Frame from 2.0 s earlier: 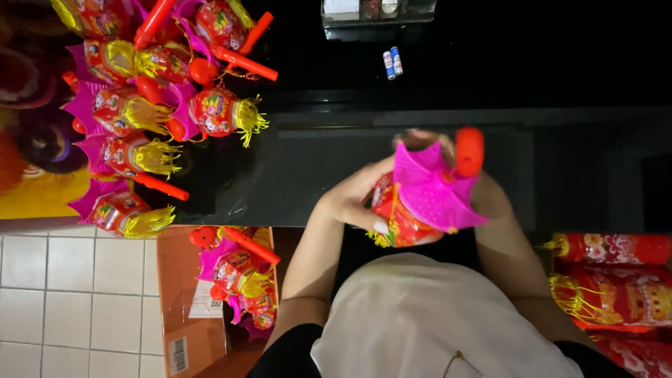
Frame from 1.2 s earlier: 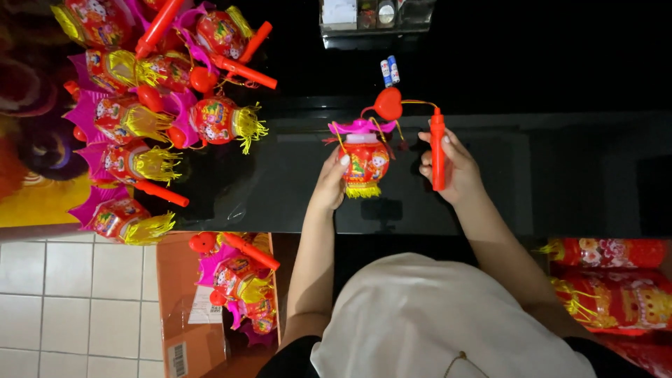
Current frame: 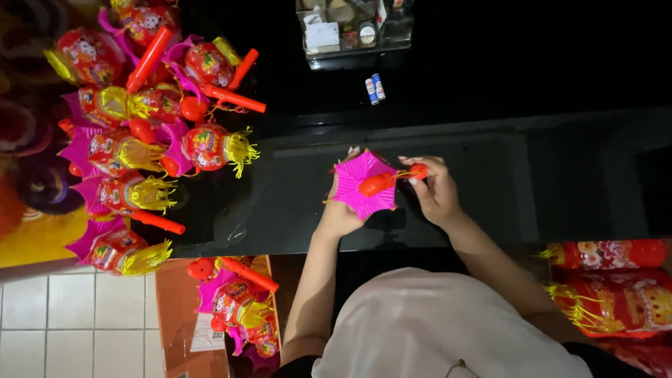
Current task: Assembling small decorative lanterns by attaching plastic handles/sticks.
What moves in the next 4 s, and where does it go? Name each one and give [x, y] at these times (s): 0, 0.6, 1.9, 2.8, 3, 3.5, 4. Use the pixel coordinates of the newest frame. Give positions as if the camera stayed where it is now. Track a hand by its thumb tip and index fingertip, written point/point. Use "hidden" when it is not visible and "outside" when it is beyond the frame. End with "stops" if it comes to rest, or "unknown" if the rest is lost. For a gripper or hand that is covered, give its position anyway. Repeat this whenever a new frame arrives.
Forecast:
red lantern with pink roof and yellow tassel: [363, 186] [379, 200] [371, 191] [307, 163] [295, 156] stops
red plastic handle tube: [418, 172] [416, 182] [406, 164] [417, 145] [408, 143] [397, 152] [400, 139]
left hand: [373, 203]/[372, 189] [379, 218]/[380, 213] [363, 188]/[368, 171] [315, 163]/[279, 148] [387, 171]/[388, 154] [367, 128]/[377, 121] [363, 125]/[371, 117]
right hand: [408, 181]/[415, 162] [405, 214]/[406, 202] [402, 160]/[397, 144] [413, 146]/[408, 129] [409, 157]/[408, 132] [410, 145]/[417, 173] [409, 149]/[414, 134]

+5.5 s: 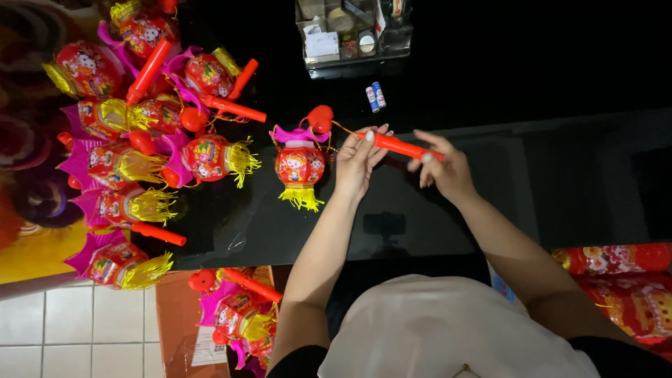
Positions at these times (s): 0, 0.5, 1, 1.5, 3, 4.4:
red plastic handle tube: [407, 149] [403, 144] [383, 142] [361, 143] [370, 143] [372, 144]
blue and white AA battery: [372, 99] [372, 99] [372, 99] [372, 99] [368, 113] hidden
left hand: [372, 133]/[376, 127] [368, 130]/[372, 125] [382, 142]/[371, 139] [361, 137]/[351, 140] [377, 145]/[352, 145] [382, 143]/[356, 144]
right hand: [423, 154]/[416, 136] [418, 154]/[419, 144] [399, 161]/[397, 144] [370, 111]/[377, 79] [374, 105]/[372, 85] [387, 80]/[384, 71]

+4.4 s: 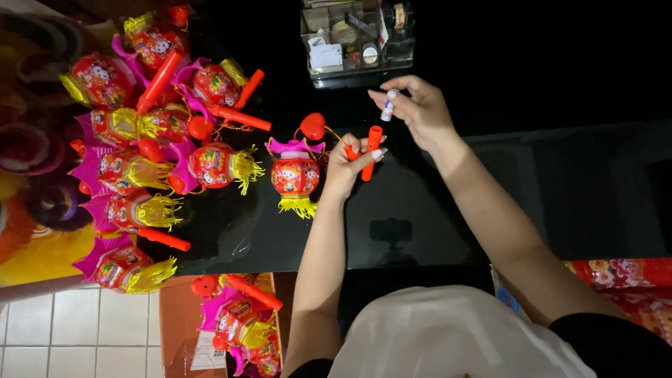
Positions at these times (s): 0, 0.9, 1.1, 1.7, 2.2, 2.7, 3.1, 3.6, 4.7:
red plastic handle tube: [372, 153] [368, 153] [369, 156] [363, 147] [403, 123] [388, 144] [393, 140] stops
blue and white AA battery: [388, 106] [393, 115] [392, 122] [357, 119] [394, 100] hidden hidden hidden hidden
left hand: [381, 153]/[356, 154] [376, 152]/[353, 153] [377, 154]/[354, 155] [366, 141]/[347, 151] [372, 116]/[367, 119] [362, 115]/[364, 117] [375, 118]/[367, 114] [380, 120]/[374, 110] [382, 129]/[375, 110]
right hand: [387, 92]/[384, 83] [368, 120]/[375, 112] [373, 131]/[375, 126] [373, 128]/[377, 108] [407, 135]/[402, 121] [389, 152]/[387, 135] [391, 148]/[390, 133] [390, 152]/[396, 134] [390, 151]/[396, 136]

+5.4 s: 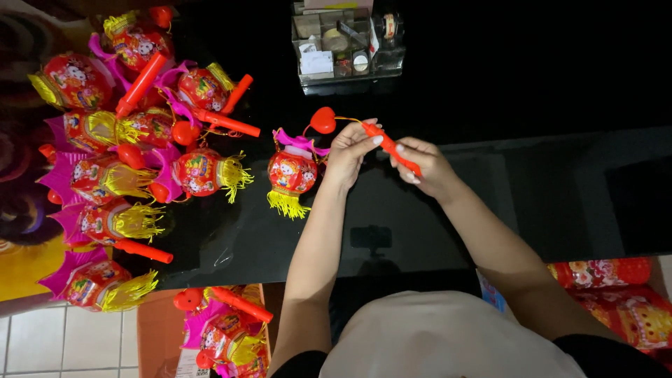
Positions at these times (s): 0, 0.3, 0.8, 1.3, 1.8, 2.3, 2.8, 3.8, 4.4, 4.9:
red lantern with pink roof and yellow tassel: [292, 171] [292, 171] [292, 171] [292, 171] [292, 171] [322, 169] [352, 171] [370, 171] [369, 170] [371, 176]
red plastic handle tube: [399, 155] [397, 156] [395, 151] [402, 162] [407, 168] [402, 165] [419, 158] [413, 165] stops
left hand: [381, 140]/[374, 120] [383, 142]/[375, 120] [385, 143]/[377, 122] [384, 150]/[381, 130] [401, 169]/[389, 126] [334, 170]/[295, 127] [322, 157]/[342, 153] [347, 174]/[359, 153] [350, 171]/[359, 152] [353, 175]/[361, 152]
right hand: [398, 148]/[391, 147] [392, 153]/[390, 147] [386, 160]/[391, 139] [400, 148]/[392, 163] [399, 159]/[389, 157] [393, 158]/[383, 153] [415, 140]/[397, 144] [410, 148]/[395, 149] [408, 148]/[398, 150] [412, 144]/[399, 151]

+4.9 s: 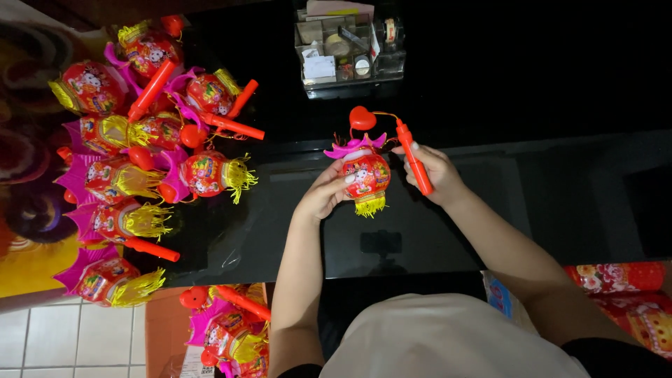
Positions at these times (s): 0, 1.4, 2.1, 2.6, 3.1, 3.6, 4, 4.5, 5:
red lantern with pink roof and yellow tassel: [364, 174] [366, 167] [374, 178] [388, 209] [388, 203] [379, 203] [368, 198] [383, 224] [387, 205]
red plastic handle tube: [417, 165] [403, 172] [408, 167] [422, 186] [431, 206] [442, 196] [436, 196] [414, 201] [415, 179]
left hand: [352, 176]/[361, 154] [337, 152]/[374, 164] [375, 201]/[369, 171] [383, 214]/[375, 193] [363, 223]/[367, 191] [349, 195]/[379, 180] [338, 187]/[376, 178] [354, 228]/[371, 191] [381, 228]/[388, 206]
right hand: [411, 145]/[399, 153] [412, 153]/[399, 156] [409, 177]/[406, 165] [439, 220]/[424, 207] [437, 197]/[419, 192] [457, 175]/[434, 182] [448, 179]/[430, 178] [410, 214]/[410, 196] [423, 212]/[412, 207]

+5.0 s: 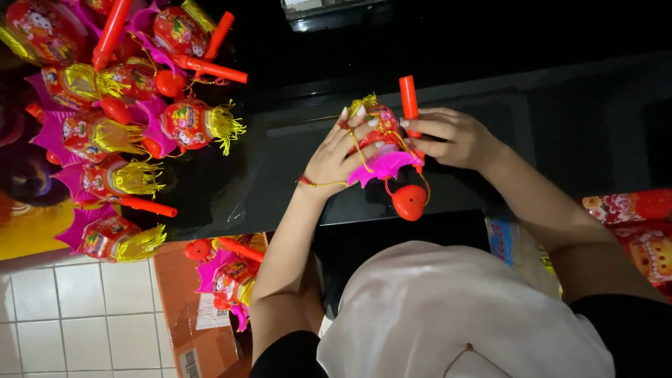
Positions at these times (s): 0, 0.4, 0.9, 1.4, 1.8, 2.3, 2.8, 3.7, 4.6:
red lantern with pink roof and yellow tassel: [376, 136] [335, 124] [292, 91] stops
red plastic handle tube: [411, 110] [417, 121] [409, 115] [403, 111] [398, 93] [402, 87] [401, 84] [400, 86] [387, 98]
left hand: [375, 168]/[382, 144] [325, 118]/[312, 102] [367, 138]/[374, 136] [378, 82]/[389, 73] [374, 83]/[379, 70] [370, 83]/[375, 69] [367, 81]/[373, 67] [365, 74]/[373, 68] [351, 77]/[363, 77]
right hand: [419, 147]/[408, 143] [408, 104]/[399, 99] [403, 93]/[391, 99] [396, 99]/[381, 93] [397, 100]/[395, 80] [405, 93]/[411, 82] [406, 89]/[414, 75] [413, 90]/[410, 93] [397, 108]/[398, 95]

